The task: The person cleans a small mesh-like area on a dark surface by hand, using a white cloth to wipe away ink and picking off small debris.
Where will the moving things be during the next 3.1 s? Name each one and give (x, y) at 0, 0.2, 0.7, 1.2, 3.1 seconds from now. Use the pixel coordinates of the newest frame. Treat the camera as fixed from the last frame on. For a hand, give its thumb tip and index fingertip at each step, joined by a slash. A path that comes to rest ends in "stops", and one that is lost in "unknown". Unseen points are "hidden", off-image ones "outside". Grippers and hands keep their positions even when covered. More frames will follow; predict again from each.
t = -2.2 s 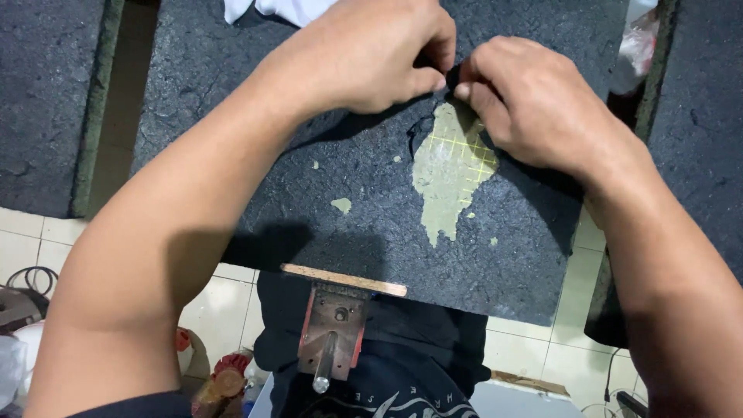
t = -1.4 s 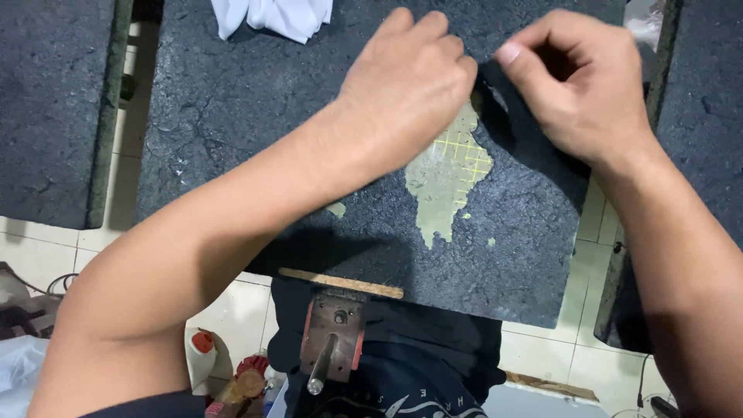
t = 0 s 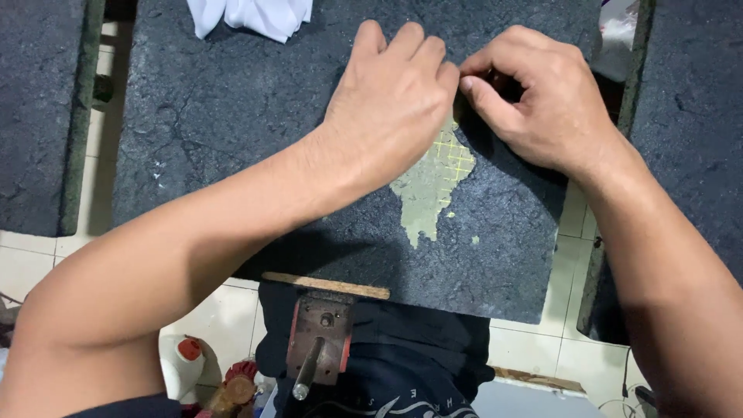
dark coating flap: (459, 79) (452, 80) (453, 84) (453, 80) (421, 79)
left hand: (431, 86)/(428, 87) (434, 86)/(427, 80) (438, 84)/(432, 44) (431, 81)/(421, 88) (407, 81)/(403, 72)
right hand: (471, 81)/(465, 74) (468, 81)/(465, 76) (469, 85)/(467, 77) (465, 87)/(463, 77) (440, 72)/(439, 84)

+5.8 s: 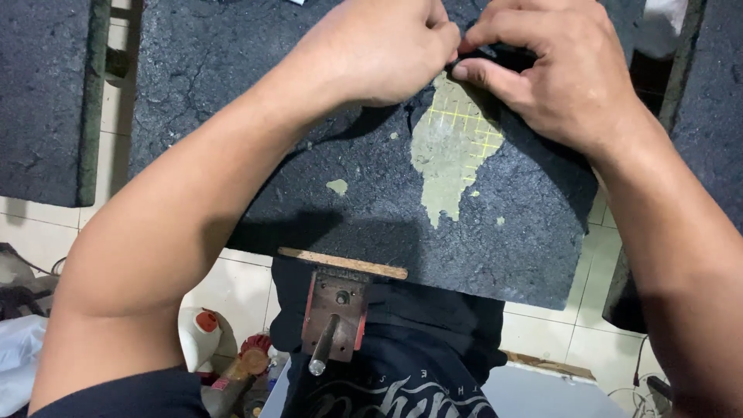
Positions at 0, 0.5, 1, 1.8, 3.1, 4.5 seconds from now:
dark coating flap: (455, 60) (459, 36) (487, 16) hidden hidden (453, 53)
right hand: (454, 65)/(467, 50) (477, 46)/(479, 45) (492, 30)/(495, 24) (470, 52)/(463, 46) (475, 46)/(467, 44) (473, 46)/(465, 59)

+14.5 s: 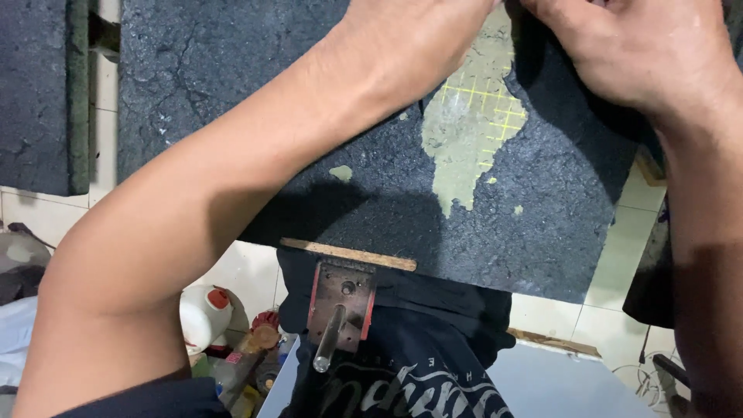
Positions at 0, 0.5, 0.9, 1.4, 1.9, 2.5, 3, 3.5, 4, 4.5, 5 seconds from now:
dark coating flap: hidden hidden hidden outside outside (507, 6) (515, 3) outside (528, 8) outside outside

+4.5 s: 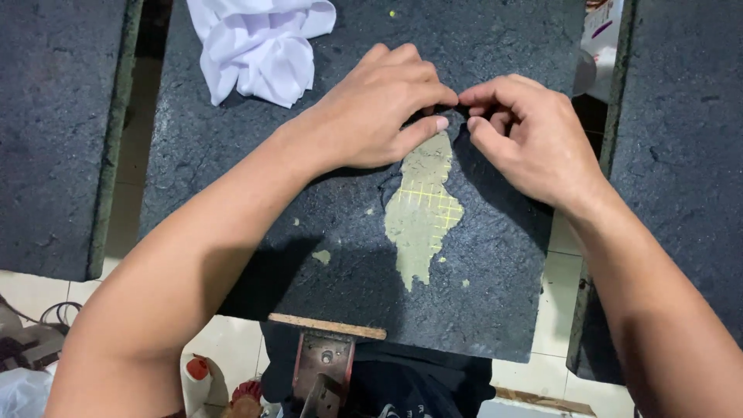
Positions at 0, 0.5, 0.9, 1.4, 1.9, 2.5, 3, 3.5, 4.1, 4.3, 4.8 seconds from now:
dark coating flap: (455, 116) (460, 112) (457, 131) (443, 118) (442, 100) (430, 114) (434, 106) (449, 102) (434, 105) stops
left hand: (447, 126)/(456, 102) (440, 137)/(444, 117) (443, 108)/(439, 113) (418, 106)/(423, 111) (434, 105)/(423, 109) (443, 133)/(422, 107) (436, 120)/(431, 108) (424, 105)/(429, 107) (423, 105)/(421, 107) (423, 105)/(418, 103) (417, 103)/(410, 112)
right hand: (477, 122)/(460, 105) (488, 98)/(476, 99) (452, 143)/(459, 120) (456, 125)/(460, 129) (453, 100)/(436, 77) (452, 117)/(449, 116) (440, 106)/(446, 106) (471, 103)/(451, 85) (446, 111)/(449, 103) (446, 108)/(447, 101) (434, 96)/(428, 94)

